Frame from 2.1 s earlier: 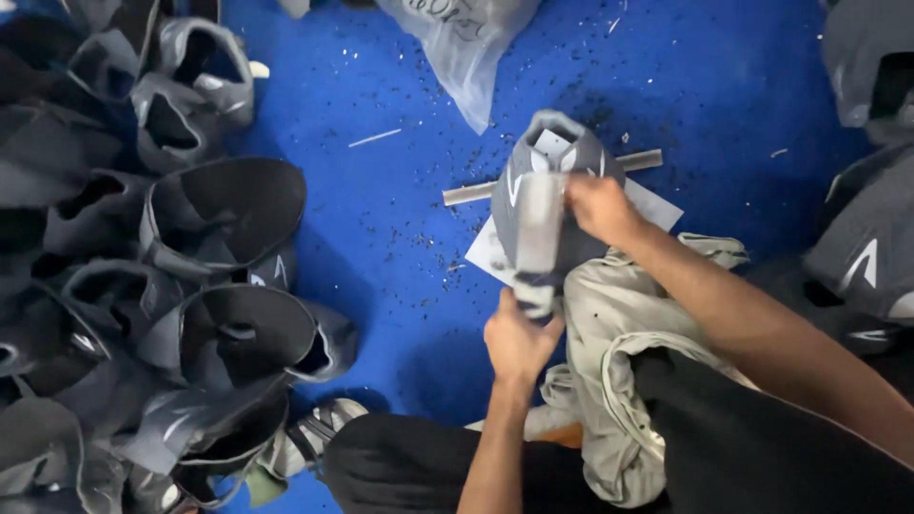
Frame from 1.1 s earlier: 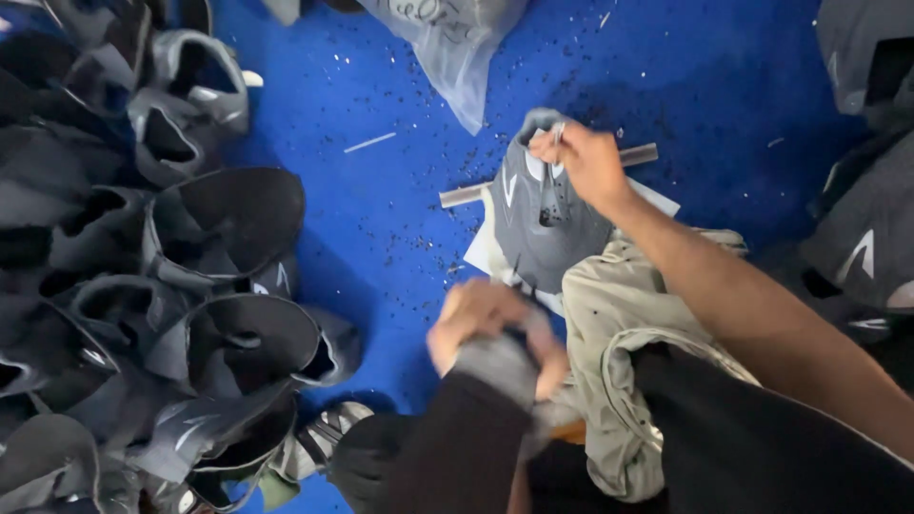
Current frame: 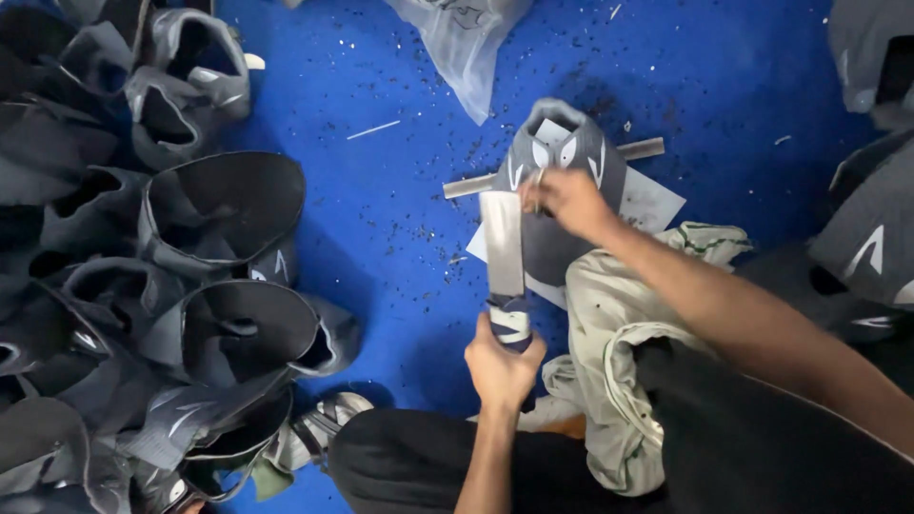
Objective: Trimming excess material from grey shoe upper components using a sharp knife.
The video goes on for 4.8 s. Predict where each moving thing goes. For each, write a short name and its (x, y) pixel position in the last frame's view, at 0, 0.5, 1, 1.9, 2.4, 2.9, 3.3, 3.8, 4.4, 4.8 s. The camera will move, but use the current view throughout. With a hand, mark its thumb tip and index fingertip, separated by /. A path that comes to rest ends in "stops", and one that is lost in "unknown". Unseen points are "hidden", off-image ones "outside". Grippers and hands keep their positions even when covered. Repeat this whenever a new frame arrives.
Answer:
flat metal bar with cloth-wrapped handle: (504, 266) (447, 442) (377, 450) (490, 239) (508, 237) (505, 362) stops
small metal hole punch: (536, 190) (530, 178) (539, 157) (552, 113) (544, 147) (652, 137) (713, 175) (787, 252) (644, 149) (667, 172)
grey shoe upper: (558, 200) (558, 200) (558, 200) (558, 200) (558, 200) (567, 191) (480, 156) hidden hidden hidden
grey shoe upper: (871, 228) (871, 228) (871, 228) (871, 228) (871, 228) (871, 228) (871, 228) (787, 170) (520, 170) (538, 147)
left hand: (533, 326)/(507, 316) (504, 345)/(467, 349) (516, 334)/(471, 330) (534, 305)/(503, 294) (535, 308)/(507, 291) (507, 223)/(469, 211) (462, 202)/(435, 194) (359, 327)/(340, 303) (482, 190)/(473, 174) (511, 197)/(501, 191)
right hand: (529, 190)/(523, 192) (531, 180)/(523, 183) (534, 160)/(528, 169) (545, 107)/(533, 115) (533, 149)/(524, 145) (638, 146)/(628, 132) (698, 183)/(685, 164) (761, 266)/(772, 222) (647, 153)/(630, 135) (669, 177)/(652, 152)

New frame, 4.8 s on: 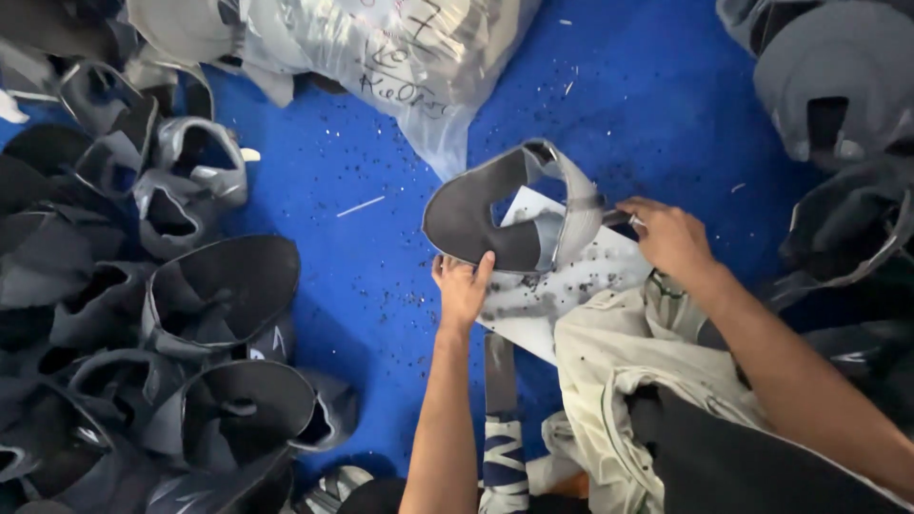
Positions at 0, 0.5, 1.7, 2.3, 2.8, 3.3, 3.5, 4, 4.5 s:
flat metal bar with cloth-wrapped handle: (501, 417) (501, 417) (501, 417) (513, 422) (537, 311) (456, 355) outside (450, 334) (482, 303)
small metal hole punch: (636, 223) hidden (582, 257) (551, 242) (549, 232) (547, 223) (545, 230) (545, 211) (544, 196)
grey shoe upper: (511, 211) (544, 286) (534, 261) stops
left hand: (493, 258)/(484, 252) (497, 322)/(495, 285) (547, 375)/(553, 335) (548, 492)/(501, 445) (554, 378)/(521, 355) (538, 420)/(492, 425) (527, 429)/(470, 420) (533, 395)/(490, 388) (529, 364)/(498, 359)
right hand: (638, 227)/(619, 206) (584, 302)/(564, 246) (578, 265)/(582, 255) (547, 242)/(540, 247) (558, 272)/(543, 264) (545, 226)/(535, 233) (545, 239)/(530, 240) (540, 214)/(531, 220) (535, 200)/(529, 208)

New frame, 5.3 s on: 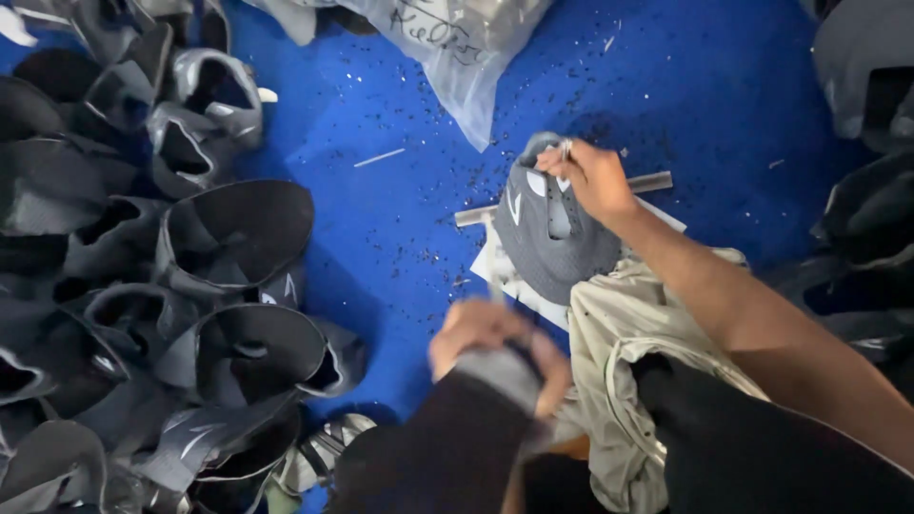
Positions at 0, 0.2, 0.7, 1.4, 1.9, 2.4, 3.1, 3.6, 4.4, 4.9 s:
flat metal bar with cloth-wrapped handle: (450, 443) (541, 226) (380, 346) (406, 315) (493, 285) (510, 278) (480, 270) (509, 248) (512, 406) (512, 406)
small metal hole punch: (563, 153) (556, 167) (536, 206) (535, 192) (541, 182) (534, 200) (546, 152) (536, 172) (567, 217) (591, 254)
grey shoe upper: (557, 223) (557, 223) (557, 223) (557, 223) (557, 223) (557, 223) (557, 223) (557, 223) (511, 121) hidden
grey shoe upper: (871, 64) (871, 64) (871, 64) (871, 64) (871, 64) (871, 64) (871, 64) (871, 64) outside (611, 317)
left hand: (550, 330)/(502, 320) (555, 305)/(522, 282) (515, 406)/(472, 395) (519, 374)/(470, 369) (533, 341)/(505, 332) (538, 332)/(510, 324) (527, 326)/(499, 318) (533, 313)/(502, 305) (489, 160)/(466, 134) (558, 313)/(552, 263)
right hand: (560, 163)/(553, 164) (570, 189)/(562, 179) (534, 208)/(525, 215) (531, 191)/(525, 196) (538, 174)/(529, 187) (549, 207)/(522, 199) (540, 149)/(537, 165) (541, 176)/(525, 168) (839, 111)/(893, 83) (576, 272)/(572, 275)

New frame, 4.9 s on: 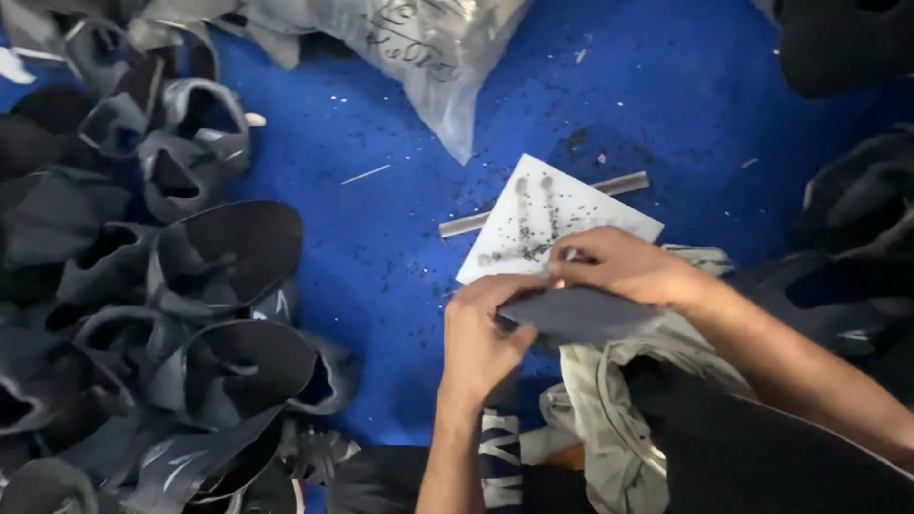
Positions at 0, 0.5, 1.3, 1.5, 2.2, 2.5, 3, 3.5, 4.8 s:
flat metal bar with cloth-wrapped handle: (500, 421) (500, 421) (500, 421) (497, 379) (528, 277) (475, 300) (521, 271) (399, 423) (361, 424)
small metal hole punch: (568, 257) (570, 225) (572, 180) (551, 205) (551, 196) (551, 192) (547, 188) (543, 185) (544, 159)
grey shoe upper: (574, 314) (509, 127) (530, 222) stops
left hand: (533, 315)/(524, 266) (483, 163)/(487, 129) (544, 419)/(497, 357) (522, 435)/(479, 390) (548, 351)/(513, 333) (525, 366)/(498, 360) (537, 339)/(513, 331) (514, 353)/(462, 353) (501, 353)/(439, 348)
right hand: (553, 275)/(552, 279) (569, 128)/(539, 84) (564, 195)/(551, 188) (546, 207)/(541, 210) (555, 239)/(530, 227) (544, 194)/(536, 202) (553, 228)/(529, 218) (541, 189)/(533, 193) (539, 154)/(535, 164)

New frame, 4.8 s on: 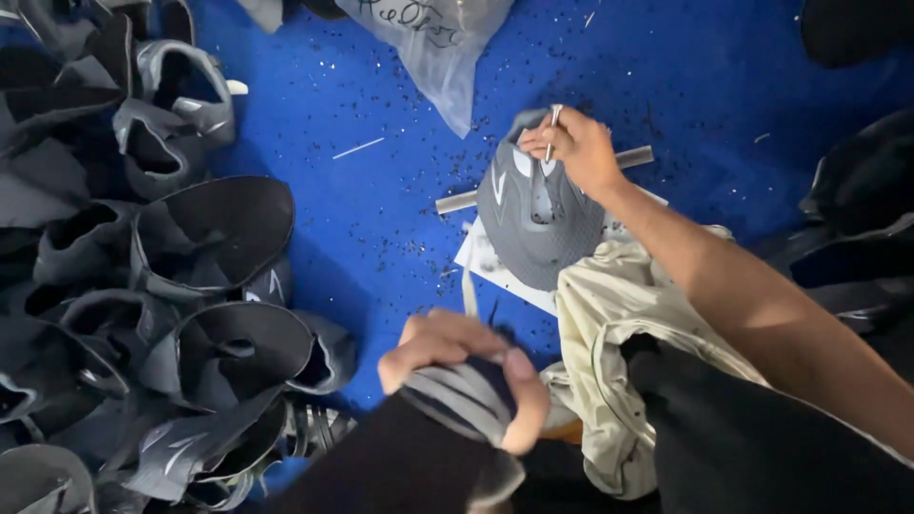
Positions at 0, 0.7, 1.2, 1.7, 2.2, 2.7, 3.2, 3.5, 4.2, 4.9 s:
flat metal bar with cloth-wrapped handle: (400, 464) (406, 333) (496, 281) (457, 405) (423, 462) (329, 423) (409, 255) (501, 217) (501, 369) (501, 369)
small metal hole punch: (551, 133) (520, 189) (525, 191) (516, 193) (523, 164) (525, 138) (527, 122) (555, 124) (617, 128) (649, 225)
grey shoe upper: (541, 204) (541, 204) (541, 204) (541, 204) (541, 204) (541, 204) (541, 204) (541, 204) (547, 161) hidden
left hand: (518, 346)/(452, 340) (507, 377)/(463, 373) (527, 334)/(504, 323) (522, 325)/(495, 316) (521, 332)/(476, 325) (506, 344)/(449, 339) (505, 312)/(468, 304) (525, 280)/(492, 269) (513, 158)/(486, 148) (486, 292)/(461, 264)
right hand: (547, 127)/(542, 138) (514, 193)/(508, 195) (520, 202)/(512, 204) (520, 197)/(506, 199) (519, 169)/(514, 172) (518, 138)/(514, 144) (521, 119)/(516, 129) (527, 167)/(506, 149) (605, 140)/(599, 129) (647, 226)/(639, 219)

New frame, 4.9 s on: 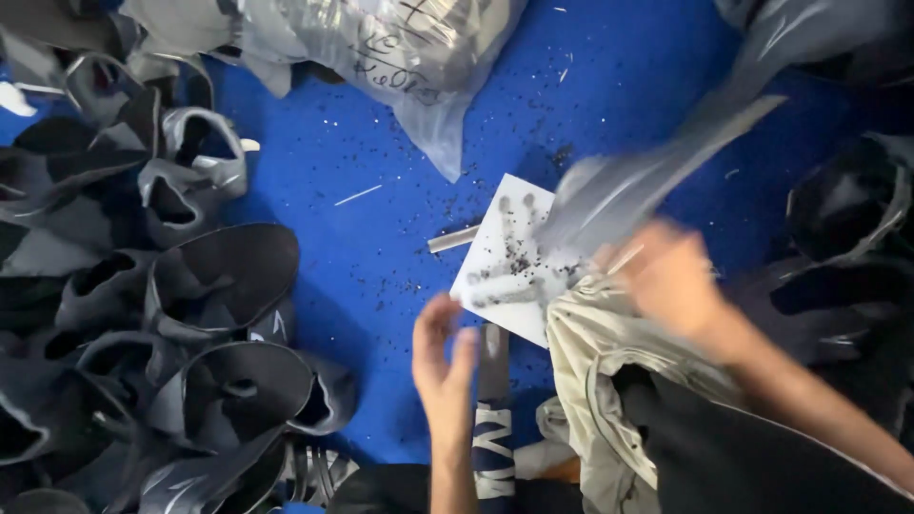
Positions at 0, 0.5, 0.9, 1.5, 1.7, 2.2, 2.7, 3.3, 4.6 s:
flat metal bar with cloth-wrapped handle: (493, 407) (493, 407) (493, 407) (493, 407) (493, 407) (493, 407) (493, 407) (496, 383) (462, 333)
small metal hole punch: (623, 260) hidden hidden hidden hidden (616, 238) (631, 196) (553, 222) (553, 214)
grey shoe upper: (628, 193) (516, 296) (501, 164) (524, 240) (524, 238) (525, 231) (540, 236) stops
left hand: (466, 327)/(445, 301) (480, 307)/(475, 286) (468, 203)/(481, 171) (523, 316)/(535, 284) (537, 334)/(541, 296) (503, 255)/(465, 237) (511, 261)/(464, 226) (517, 444)/(473, 406) (527, 397)/(480, 378)
right hand: (622, 260)/(613, 254) (569, 280)/(573, 210) (554, 152)/(522, 127) (601, 291)/(555, 263) (592, 298)/(555, 270) (612, 244)/(609, 218) (626, 198)/(618, 181) (545, 226)/(540, 229) (548, 210)/(540, 219)

